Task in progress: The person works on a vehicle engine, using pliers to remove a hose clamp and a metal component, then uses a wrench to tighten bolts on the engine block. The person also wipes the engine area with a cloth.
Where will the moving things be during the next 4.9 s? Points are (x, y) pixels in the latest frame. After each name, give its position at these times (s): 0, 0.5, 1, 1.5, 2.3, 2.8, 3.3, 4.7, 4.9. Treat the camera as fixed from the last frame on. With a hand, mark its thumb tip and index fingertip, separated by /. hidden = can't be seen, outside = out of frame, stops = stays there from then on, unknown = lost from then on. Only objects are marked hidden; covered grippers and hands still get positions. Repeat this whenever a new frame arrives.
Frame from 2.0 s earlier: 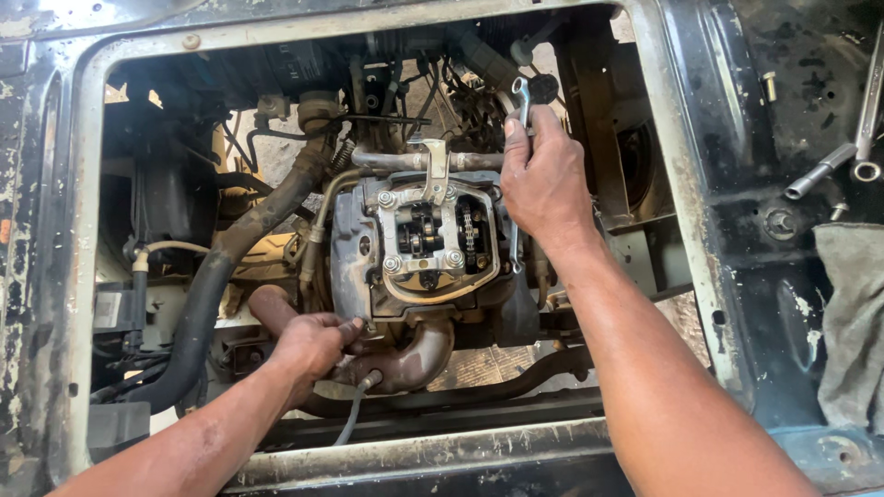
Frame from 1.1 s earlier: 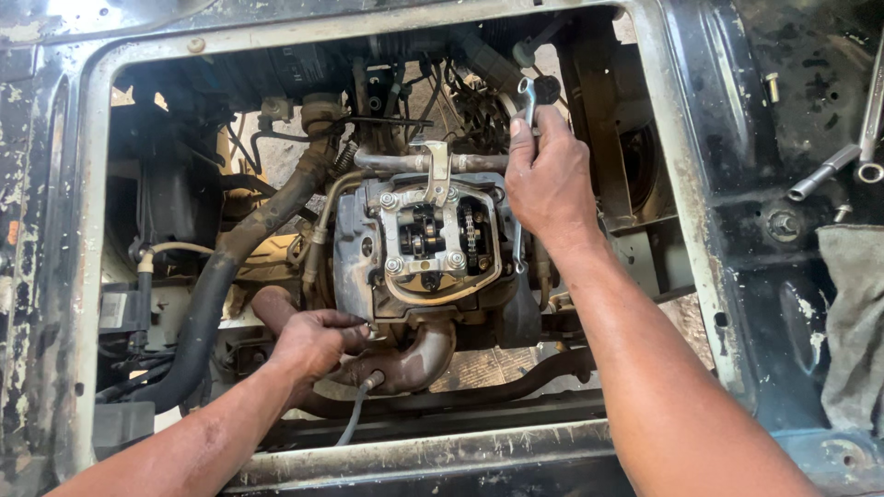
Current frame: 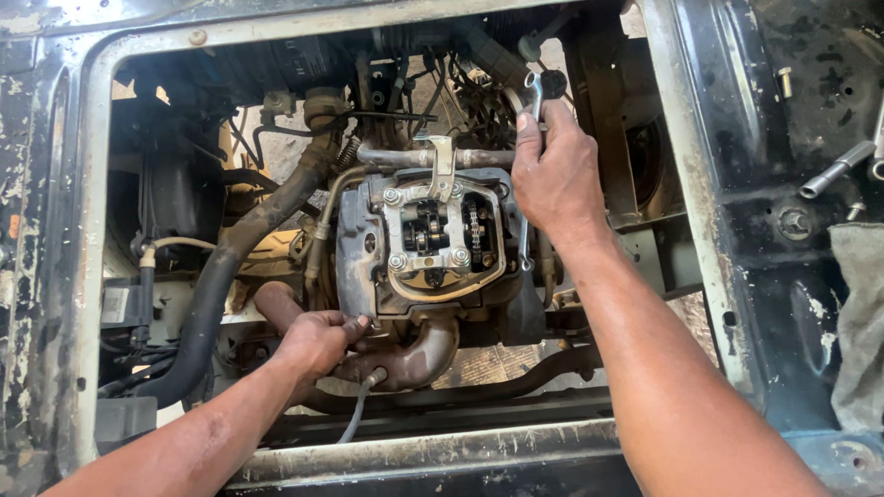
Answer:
long double-ended ring spanner: (529, 173) (528, 173) (529, 174) (531, 174) (527, 175) (522, 176) (520, 182) (544, 157) (542, 241)
left hand: (368, 322)/(368, 327) (372, 330)/(368, 329) (370, 325)/(369, 332) (368, 326)/(365, 337) (369, 325)/(366, 333) (370, 326)/(362, 330) (316, 249)/(331, 278) (465, 196)/(467, 179) (420, 184)/(393, 141)
right hand: (524, 115)/(523, 128) (524, 116)/(524, 131) (524, 116)/(526, 132) (524, 115)/(528, 125) (522, 117)/(524, 131) (517, 119)/(517, 133) (512, 122)/(516, 133) (480, 147)/(498, 131) (521, 250)/(530, 235)

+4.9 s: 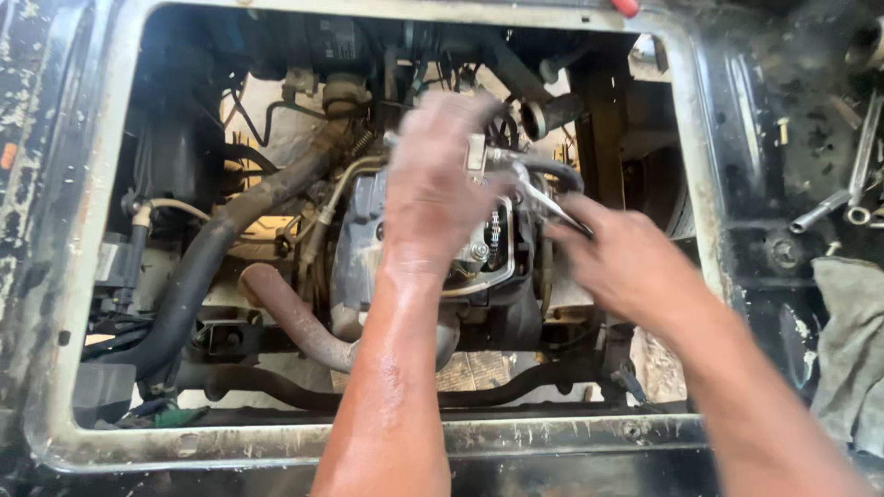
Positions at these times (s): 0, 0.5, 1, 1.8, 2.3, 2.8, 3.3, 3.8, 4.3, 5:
long double-ended ring spanner: (580, 228) (611, 284) (613, 287) (614, 263) (618, 251) (614, 260) (581, 280) (660, 288) outside outside
short tubular socket wrench: (819, 211) (819, 211) (819, 211) (819, 211) (819, 211) (819, 211) (819, 211) (819, 211) (819, 211) (565, 266)
left hand: (496, 155)/(484, 109) (413, 159)/(408, 157) (413, 149)/(408, 155) (416, 151)/(408, 161) (425, 155)/(415, 156) (450, 159)/(451, 162) (506, 176)/(496, 172) (572, 239)/(591, 217) (550, 223)/(546, 218) (525, 190)/(518, 189)
right hand: (564, 232)/(565, 223) (583, 288)/(572, 269) (580, 290)/(561, 263) (592, 270)/(560, 250) (565, 262)/(559, 255) (580, 271)/(575, 269) (563, 307)/(568, 303) (641, 289)/(607, 265) outside (555, 273)/(553, 270)

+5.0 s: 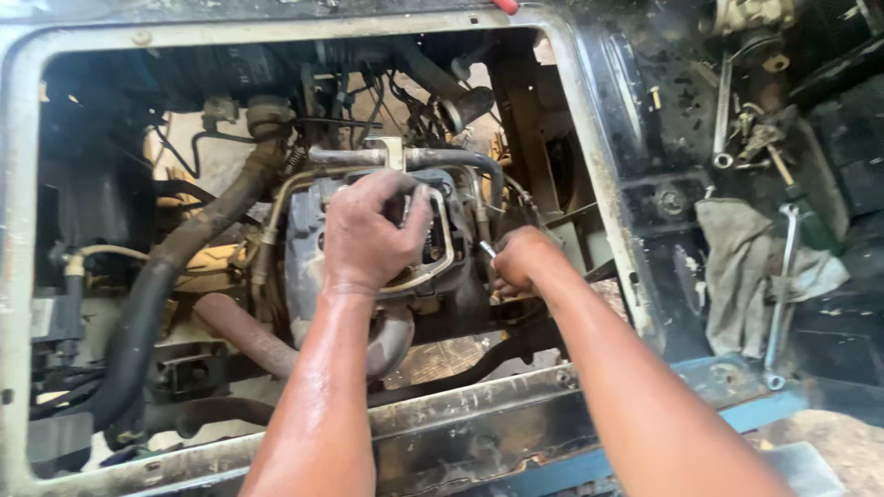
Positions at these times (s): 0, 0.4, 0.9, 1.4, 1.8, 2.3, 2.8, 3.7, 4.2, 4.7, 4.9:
short tubular socket wrench: (490, 253) (475, 264) stops
left hand: (422, 187)/(417, 188) (419, 188)/(409, 192) (402, 182)/(393, 191) (398, 178)/(391, 188) (397, 178)/(390, 185) (397, 179)/(391, 185) (396, 177)/(390, 181) (393, 174)/(388, 180) (387, 175)/(385, 179) (366, 160)/(374, 166) (333, 147)/(347, 151)
right hand: (484, 261)/(483, 258) (481, 273)/(475, 269) (479, 282)/(483, 265) (467, 292)/(476, 280) (474, 286)/(478, 280) (476, 284)/(474, 279) (471, 282)/(475, 271) (469, 282)/(472, 273) (472, 282)/(471, 278) (476, 286)/(478, 287) (475, 285)/(483, 286)

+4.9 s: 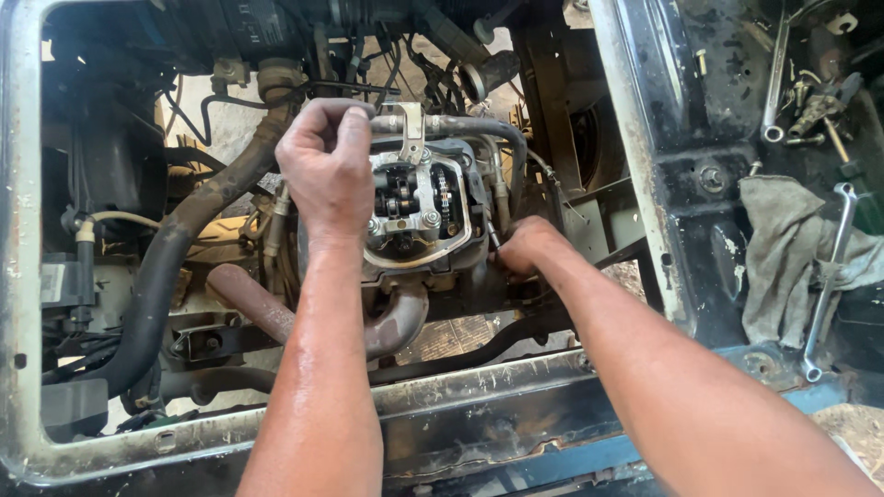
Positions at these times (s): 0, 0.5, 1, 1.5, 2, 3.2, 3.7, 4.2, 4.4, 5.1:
left hand: (357, 110)/(371, 114) (351, 114)/(366, 113) (347, 115)/(362, 112) (343, 119)/(360, 112) (340, 121)/(358, 112) (332, 125)/(350, 114) (328, 124)/(345, 111) (291, 121)/(306, 106) stops

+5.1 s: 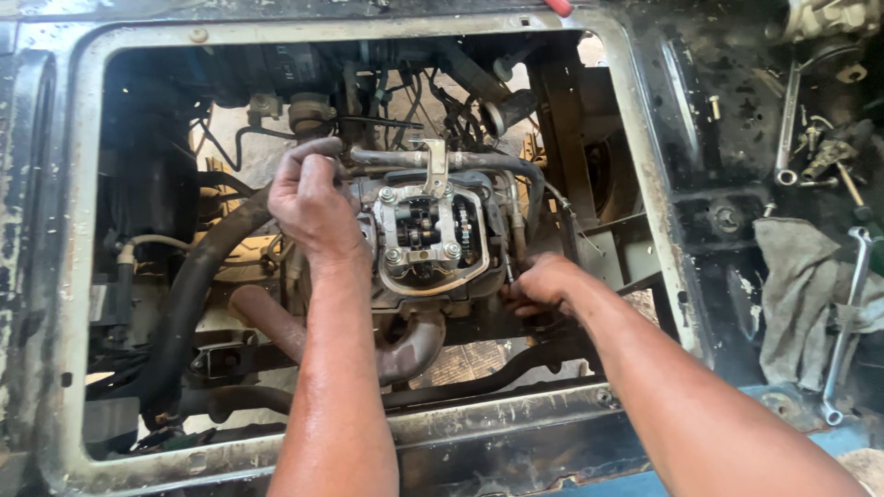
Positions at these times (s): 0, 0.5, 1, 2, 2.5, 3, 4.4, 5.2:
short tubular socket wrench: (510, 273) (509, 272) (511, 270) (524, 249) (523, 251) (519, 256) (511, 275) (508, 282)
right hand: (506, 291)/(506, 287) (509, 294)/(505, 285) (512, 289)/(509, 279) (523, 271)/(522, 251) (520, 268)/(519, 244) (527, 274)/(519, 242) (519, 292)/(522, 261) (503, 302)/(506, 297)

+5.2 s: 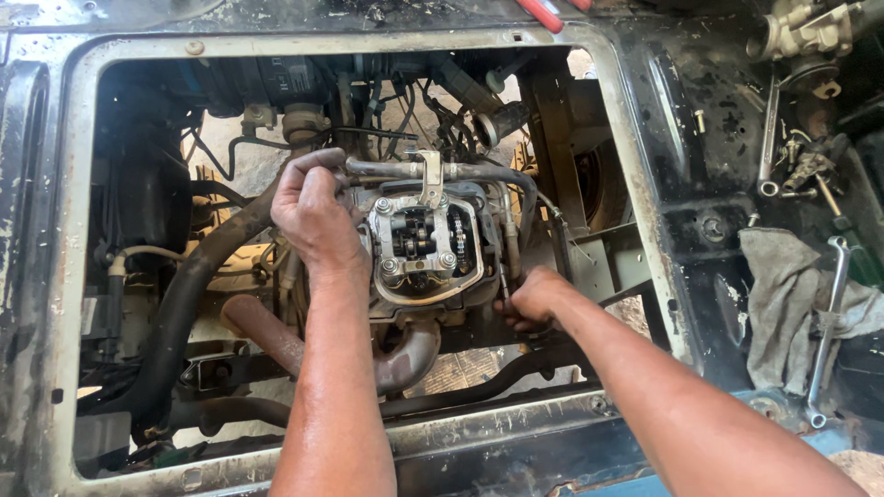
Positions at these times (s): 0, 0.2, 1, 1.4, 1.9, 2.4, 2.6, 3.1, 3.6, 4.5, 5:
short tubular socket wrench: (504, 287) (507, 283) (506, 284) (508, 282) (505, 280) (510, 282) (507, 281) (524, 253) (522, 256) (509, 275) (709, 208)
right hand: (499, 307)/(502, 301) (502, 301)/(502, 291) (505, 301)/(510, 284) (503, 301)/(504, 288) (503, 297)/(500, 285) (503, 299)/(513, 263) (506, 297)/(520, 264) (509, 266)/(519, 253) (510, 271)/(514, 251) (505, 297)/(508, 263) (676, 231)/(693, 223)

